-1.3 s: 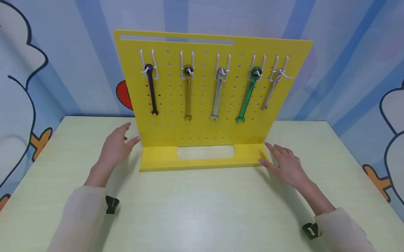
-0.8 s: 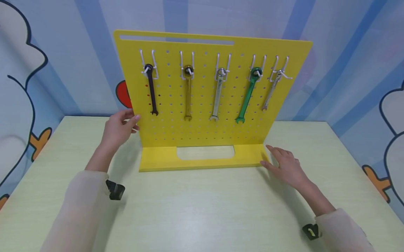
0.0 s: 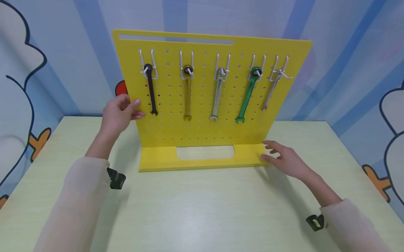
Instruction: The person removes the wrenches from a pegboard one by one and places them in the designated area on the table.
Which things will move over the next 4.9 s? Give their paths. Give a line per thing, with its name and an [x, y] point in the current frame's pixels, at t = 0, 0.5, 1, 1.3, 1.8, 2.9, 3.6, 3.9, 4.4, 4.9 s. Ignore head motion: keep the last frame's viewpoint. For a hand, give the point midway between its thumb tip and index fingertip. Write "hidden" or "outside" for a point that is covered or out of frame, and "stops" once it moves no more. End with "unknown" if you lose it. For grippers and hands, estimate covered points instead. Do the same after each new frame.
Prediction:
small silver wrench: [273, 90] [273, 90] [273, 90] [273, 90] [273, 91] [279, 101] [284, 102] [282, 106] [273, 115] [254, 132]
right hand: [257, 147] [261, 134] [265, 112] [269, 99] [266, 93] [270, 101] [276, 102] [274, 106] [266, 114] [249, 129]

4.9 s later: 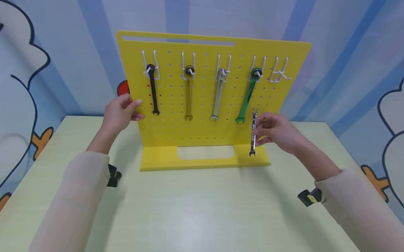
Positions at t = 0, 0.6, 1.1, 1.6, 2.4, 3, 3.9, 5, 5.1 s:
small silver wrench: [254, 132] [232, 151] [218, 165] [200, 180] [178, 192] [172, 192] [169, 193] stops
right hand: [249, 129] [229, 145] [215, 158] [199, 170] [179, 183] [175, 182] [175, 181] [183, 174] [185, 173]

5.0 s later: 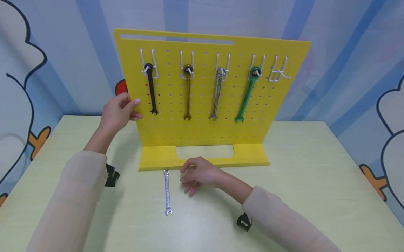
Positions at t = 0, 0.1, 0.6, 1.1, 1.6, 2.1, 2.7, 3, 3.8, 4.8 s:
green ratchet wrench: [247, 96] [247, 96] [247, 96] [247, 96] [247, 96] [247, 96] [247, 96] [247, 96] [249, 103] [251, 104]
right hand: [182, 174] [184, 172] [198, 160] [219, 136] [240, 115] [247, 104] stops

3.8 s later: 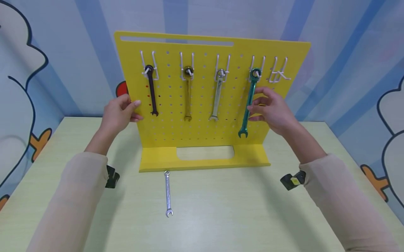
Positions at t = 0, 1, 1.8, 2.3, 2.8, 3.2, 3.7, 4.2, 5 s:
green ratchet wrench: [249, 104] [251, 105] [254, 109] [255, 110] [251, 114] [245, 123] [233, 137] [222, 153] [201, 182]
right hand: [245, 103] [245, 103] [249, 106] [249, 107] [246, 112] [241, 121] [230, 132] [220, 147] [200, 173]

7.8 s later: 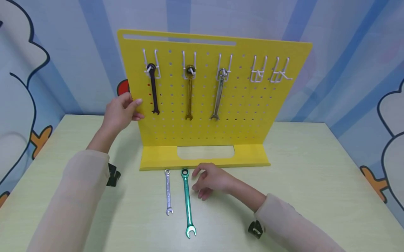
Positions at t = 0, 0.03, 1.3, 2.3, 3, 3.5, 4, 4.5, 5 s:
large silver wrench: [219, 95] [219, 95] [219, 95] [219, 95] [219, 95] [217, 96] [218, 100] [221, 102] [221, 106]
right hand: [193, 179] [193, 178] [205, 147] [218, 119] [218, 107] [216, 103] [217, 102] [218, 102] [219, 107]

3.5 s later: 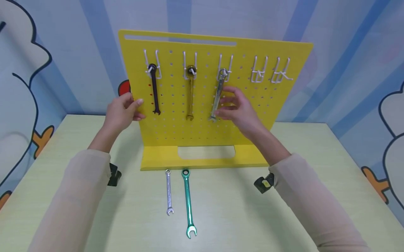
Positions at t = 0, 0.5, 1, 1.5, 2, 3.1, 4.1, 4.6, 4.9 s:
large silver wrench: [218, 96] [219, 100] [221, 102] [222, 106] [222, 110] [227, 108] [224, 126] [219, 152] [217, 165]
right hand: [217, 103] [217, 102] [219, 102] [219, 107] [220, 111] [225, 108] [223, 125] [217, 148] [216, 159]

